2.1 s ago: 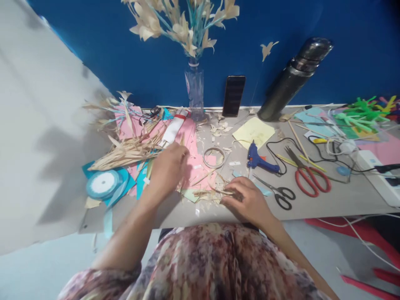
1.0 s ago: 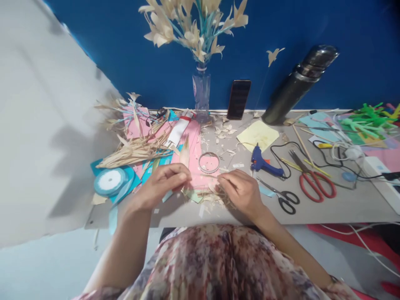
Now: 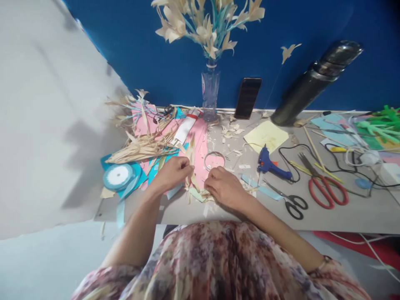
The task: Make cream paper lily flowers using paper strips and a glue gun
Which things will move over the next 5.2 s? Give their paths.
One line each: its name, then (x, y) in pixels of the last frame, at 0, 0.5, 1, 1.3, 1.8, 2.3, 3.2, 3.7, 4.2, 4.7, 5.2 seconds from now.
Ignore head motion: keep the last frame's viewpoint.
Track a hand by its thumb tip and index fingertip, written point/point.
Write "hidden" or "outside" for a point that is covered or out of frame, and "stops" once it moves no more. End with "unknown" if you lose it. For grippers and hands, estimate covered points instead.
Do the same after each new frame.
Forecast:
thin cream paper strip: (193, 170) (222, 167) (222, 168) (227, 166) (232, 163) (246, 156) (231, 153) (231, 156) (230, 160) (224, 155) (224, 155)
left hand: (192, 168)/(185, 175) (228, 181)/(229, 166) (226, 165)/(219, 168) (230, 164)/(224, 170) (232, 168)/(228, 165) (225, 169)/(222, 174) (239, 153)/(232, 158) (239, 160)/(232, 162) (235, 157)/(228, 159) (227, 149)/(219, 156) (225, 150)/(219, 157)
right hand: (207, 185)/(207, 190) (222, 173)/(225, 168) (228, 175)/(227, 167) (231, 169)/(228, 168) (236, 163)/(236, 168) (250, 154)/(248, 159) (232, 154)/(231, 154) (234, 155)/(233, 160) (274, 167)/(269, 170) (273, 159)/(270, 162) (254, 143)/(253, 148)

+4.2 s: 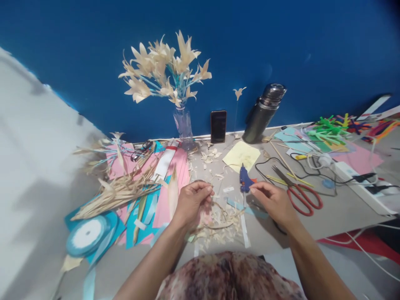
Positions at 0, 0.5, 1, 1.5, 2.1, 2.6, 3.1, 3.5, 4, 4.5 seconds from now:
thin cream paper strip: (212, 190) (205, 186) (205, 185) (204, 184) (198, 182) (198, 183) (208, 186) (213, 189) (203, 183) (224, 162)
left hand: (215, 189)/(210, 190) (206, 182)/(201, 189) (205, 183)/(201, 189) (205, 183)/(202, 190) (197, 178)/(196, 186) (198, 180)/(197, 185) (209, 188)/(204, 184) (214, 191)/(209, 187) (205, 183)/(199, 186) (224, 164)/(219, 165)
right hand: (253, 189)/(250, 192) (251, 180)/(250, 184) (231, 168)/(231, 173) (200, 154)/(205, 155) (206, 156)/(207, 159) (210, 162)/(208, 158) (218, 182)/(219, 189) (246, 184)/(245, 183) (257, 190)/(254, 182) (253, 190)/(251, 180)

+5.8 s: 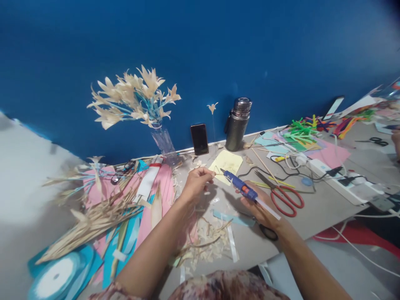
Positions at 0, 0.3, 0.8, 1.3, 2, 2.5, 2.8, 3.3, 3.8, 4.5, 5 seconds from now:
blue hot glue gun: (241, 186) (241, 188) (239, 189) (239, 190) (239, 191) (239, 194) (238, 196) (238, 200) (238, 201) (241, 199) (241, 200)
left hand: (216, 176)/(213, 177) (216, 177)/(210, 179) (213, 180)/(208, 180) (213, 181)/(210, 181) (216, 182)/(212, 184) (214, 183)/(212, 184) (213, 184)/(211, 185) (212, 184)/(210, 185) (213, 185)/(210, 186) stops

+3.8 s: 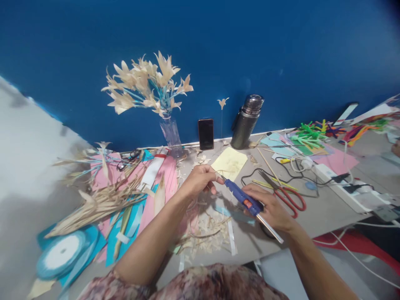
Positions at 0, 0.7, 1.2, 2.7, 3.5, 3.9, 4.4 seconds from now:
blue hot glue gun: (243, 197) (246, 195) (246, 196) (248, 198) (253, 191) (237, 189) (228, 196)
thin cream paper strip: (219, 173) (219, 174) (219, 174) (220, 175) (220, 172) (214, 177) (223, 197)
left hand: (218, 179)/(216, 180) (221, 181)/(217, 181) (220, 181)/(217, 181) (220, 182)/(215, 180) (217, 180)/(212, 178) (213, 184)/(207, 184) (221, 208)/(218, 203)
right hand: (242, 206)/(241, 206) (244, 210)/(242, 204) (244, 211)/(242, 204) (246, 213)/(244, 205) (249, 205)/(246, 197) (241, 193)/(236, 187) (228, 200)/(223, 195)

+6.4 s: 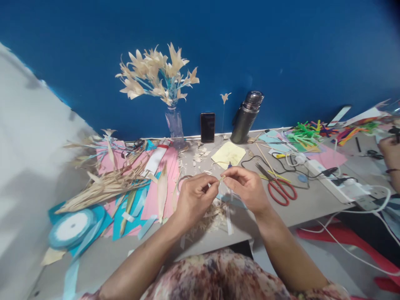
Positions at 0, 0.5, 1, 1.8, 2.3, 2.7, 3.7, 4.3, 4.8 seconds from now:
thin cream paper strip: (221, 178) (223, 178) (233, 180) (209, 185) (210, 196) (225, 226) (205, 188) (197, 182) (197, 185)
left hand: (217, 183)/(220, 191) (218, 184)/(221, 186) (198, 182)/(197, 195) (205, 189)/(207, 193) (199, 206)/(202, 203) (176, 231)/(179, 235) (195, 194)/(194, 196) (197, 183)/(197, 191) (199, 186)/(197, 193)
right hand: (223, 179)/(223, 178) (226, 177)/(227, 181) (236, 179)/(235, 180) (213, 183)/(214, 188) (217, 195)/(216, 197) (229, 228)/(227, 223) (209, 188)/(211, 191) (198, 179)/(202, 184) (198, 182)/(199, 186)

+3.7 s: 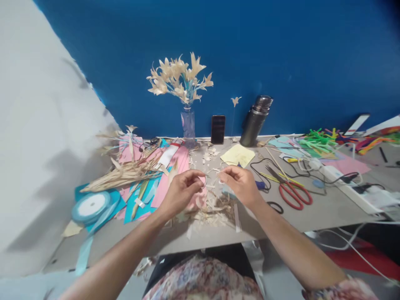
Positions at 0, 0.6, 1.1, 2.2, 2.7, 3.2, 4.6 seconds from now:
thin cream paper strip: (214, 176) (206, 173) (206, 176) (206, 175) (206, 178) (203, 179) (195, 173)
left hand: (204, 179)/(203, 183) (206, 173)/(205, 182) (208, 177)/(206, 184) (209, 177)/(206, 183) (208, 181)/(207, 181) (206, 178)/(202, 182) (197, 169)/(194, 174)
right hand: (219, 175)/(220, 180) (207, 170)/(210, 176) (207, 173)/(208, 178) (207, 172)/(208, 177) (208, 175)/(208, 180) (218, 158)/(219, 165) (199, 176)/(202, 173)

